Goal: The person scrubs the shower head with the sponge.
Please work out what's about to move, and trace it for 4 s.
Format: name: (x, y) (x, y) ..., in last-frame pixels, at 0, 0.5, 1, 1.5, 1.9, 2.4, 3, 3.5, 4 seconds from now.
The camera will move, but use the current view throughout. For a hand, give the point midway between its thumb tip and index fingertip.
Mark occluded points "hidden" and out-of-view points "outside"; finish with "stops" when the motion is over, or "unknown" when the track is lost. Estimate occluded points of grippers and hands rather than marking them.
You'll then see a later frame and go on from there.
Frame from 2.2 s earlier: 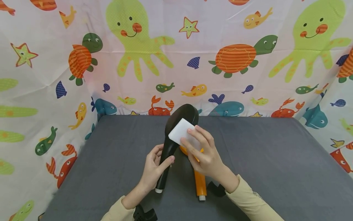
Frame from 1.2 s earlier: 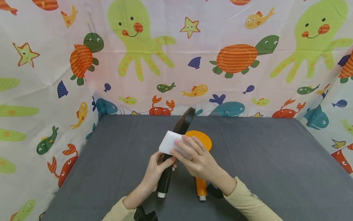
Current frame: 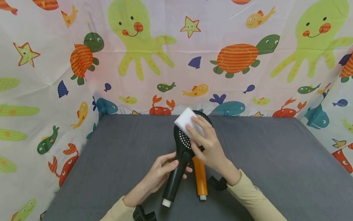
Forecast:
white sponge: (188, 122) (186, 123) (187, 122) (187, 129) (190, 132) (192, 134) (192, 126) (188, 121) (195, 116)
right hand: (191, 132) (190, 133) (191, 132) (192, 138) (195, 139) (198, 141) (195, 135) (191, 130) (194, 125)

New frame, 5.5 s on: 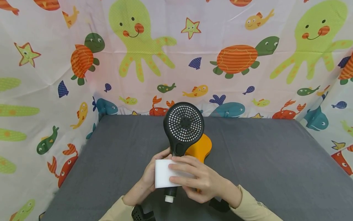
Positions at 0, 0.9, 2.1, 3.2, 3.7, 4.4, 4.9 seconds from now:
black shower head: (178, 147) (175, 144) (170, 142) (168, 140) (167, 143) (166, 142) (169, 141)
white sponge: (168, 173) (165, 170) (168, 184) (175, 163) (180, 146) (178, 155) (176, 152)
right hand: (179, 176) (175, 179) (178, 188) (177, 172) (181, 151) (178, 161) (177, 163)

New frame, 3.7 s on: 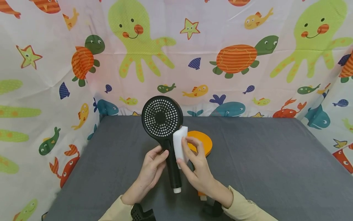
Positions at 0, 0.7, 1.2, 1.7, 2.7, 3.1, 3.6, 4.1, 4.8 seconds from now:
white sponge: (180, 146) (178, 155) (176, 151) (167, 188) (179, 138) (166, 173) (165, 187) (173, 155) (163, 175)
right hand: (181, 151) (178, 161) (177, 163) (173, 191) (179, 153) (172, 179) (171, 192) (176, 167) (171, 181)

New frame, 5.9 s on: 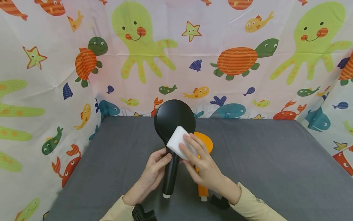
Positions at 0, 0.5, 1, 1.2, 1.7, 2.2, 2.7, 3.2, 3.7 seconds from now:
black shower head: (172, 145) (171, 144) (172, 144) (172, 144) (170, 143) (168, 140) (166, 137) (167, 137) (162, 139)
white sponge: (180, 142) (179, 147) (169, 175) (178, 143) (170, 165) (177, 163) (179, 163) (180, 157) (182, 185)
left hand: (176, 153) (174, 151) (173, 149) (174, 149) (171, 147) (171, 144) (170, 143) (169, 142) (164, 142)
right hand: (182, 156) (180, 160) (176, 179) (180, 157) (176, 174) (179, 169) (181, 159) (182, 156) (183, 181)

